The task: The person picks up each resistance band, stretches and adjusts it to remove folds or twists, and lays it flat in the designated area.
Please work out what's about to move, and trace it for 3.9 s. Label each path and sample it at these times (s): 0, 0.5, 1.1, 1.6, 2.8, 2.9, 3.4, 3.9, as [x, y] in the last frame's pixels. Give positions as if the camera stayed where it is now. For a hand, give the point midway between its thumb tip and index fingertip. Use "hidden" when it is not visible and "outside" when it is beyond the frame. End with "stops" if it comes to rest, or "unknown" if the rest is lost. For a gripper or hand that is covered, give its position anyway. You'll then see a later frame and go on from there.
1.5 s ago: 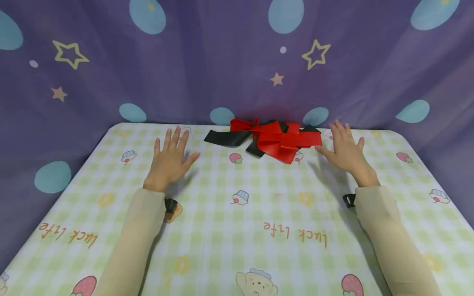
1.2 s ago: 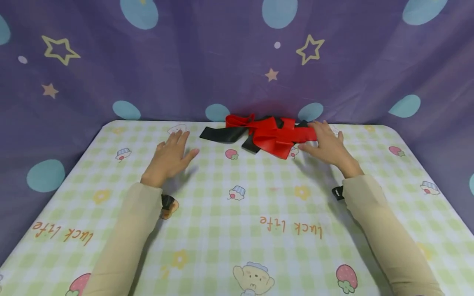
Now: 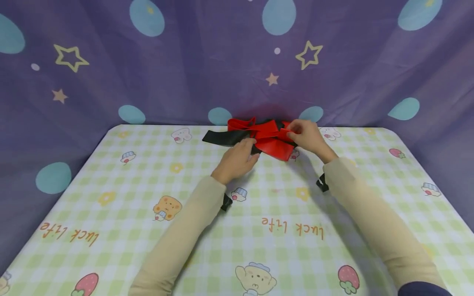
red resistance band: [269, 137] [279, 141] [279, 137] [280, 137] [283, 127] [284, 125] [292, 120] [301, 112]
left hand: [251, 148] [264, 145] [271, 123] [274, 128] [275, 140] [276, 141] [277, 138] [285, 137]
right hand: [283, 132] [285, 110] [274, 114] [275, 110] [290, 82] [293, 79] [306, 70] [319, 53]

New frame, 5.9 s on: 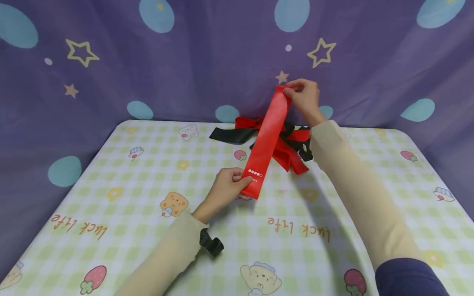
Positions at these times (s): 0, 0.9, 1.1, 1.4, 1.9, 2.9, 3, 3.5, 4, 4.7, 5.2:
red resistance band: [267, 140] [227, 171] [227, 177] [226, 183] [217, 191] [212, 198] [212, 199] [206, 188] stops
left hand: [247, 178] [217, 220] [212, 229] [208, 240] [198, 248] [187, 257] [186, 256] [189, 230] [210, 200] [241, 170] [258, 158]
right hand: [280, 88] [233, 117] [226, 125] [219, 134] [211, 142] [216, 147] [217, 146] [228, 140] [248, 136] [272, 146] [282, 157]

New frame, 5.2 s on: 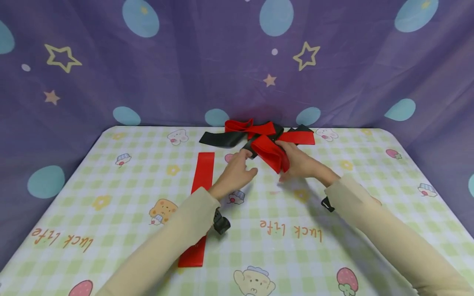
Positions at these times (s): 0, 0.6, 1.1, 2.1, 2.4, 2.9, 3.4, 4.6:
red resistance band: [269, 151] [264, 148] [260, 145] [265, 147] [263, 152] [253, 156] [251, 155] [259, 151]
left hand: [249, 161] [263, 159] [270, 156] [266, 146] [265, 151] [259, 149] [258, 149] [253, 170]
right hand: [272, 159] [286, 152] [281, 131] [264, 106] [273, 107] [270, 110] [266, 109] [277, 86]

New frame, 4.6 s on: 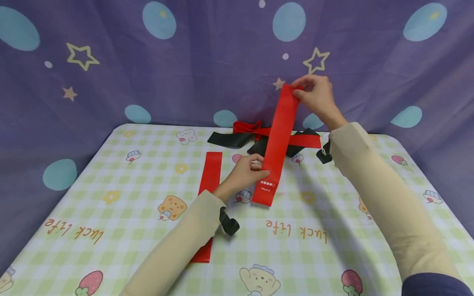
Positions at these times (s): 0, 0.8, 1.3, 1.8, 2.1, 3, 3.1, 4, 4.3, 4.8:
red resistance band: [278, 146] [266, 160] [251, 174] [237, 190] [231, 198] [223, 203] [224, 202] [228, 202] [236, 207] [236, 207]
left hand: [262, 169] [248, 204] [238, 220] [226, 235] [219, 241] [208, 244] [209, 243] [207, 237] [211, 222] [217, 197]
right hand: [287, 89] [270, 107] [251, 121] [237, 139] [229, 147] [220, 153] [221, 153] [229, 149] [238, 144] [250, 144]

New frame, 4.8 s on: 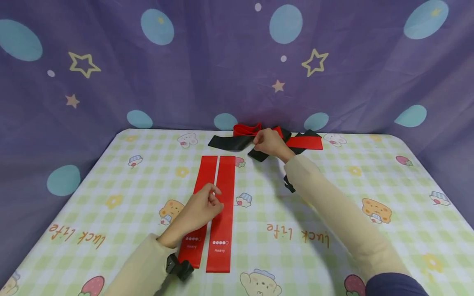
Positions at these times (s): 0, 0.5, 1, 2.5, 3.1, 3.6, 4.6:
black resistance band: [260, 155] [257, 153] [259, 152] [272, 156] [272, 163] [268, 161] [273, 151]
left hand: [217, 200] [231, 181] [238, 168] [257, 145] [262, 152] [262, 150] [263, 145]
right hand: [250, 147] [251, 156] [257, 159] [261, 129] [267, 121] [264, 119] [272, 106]

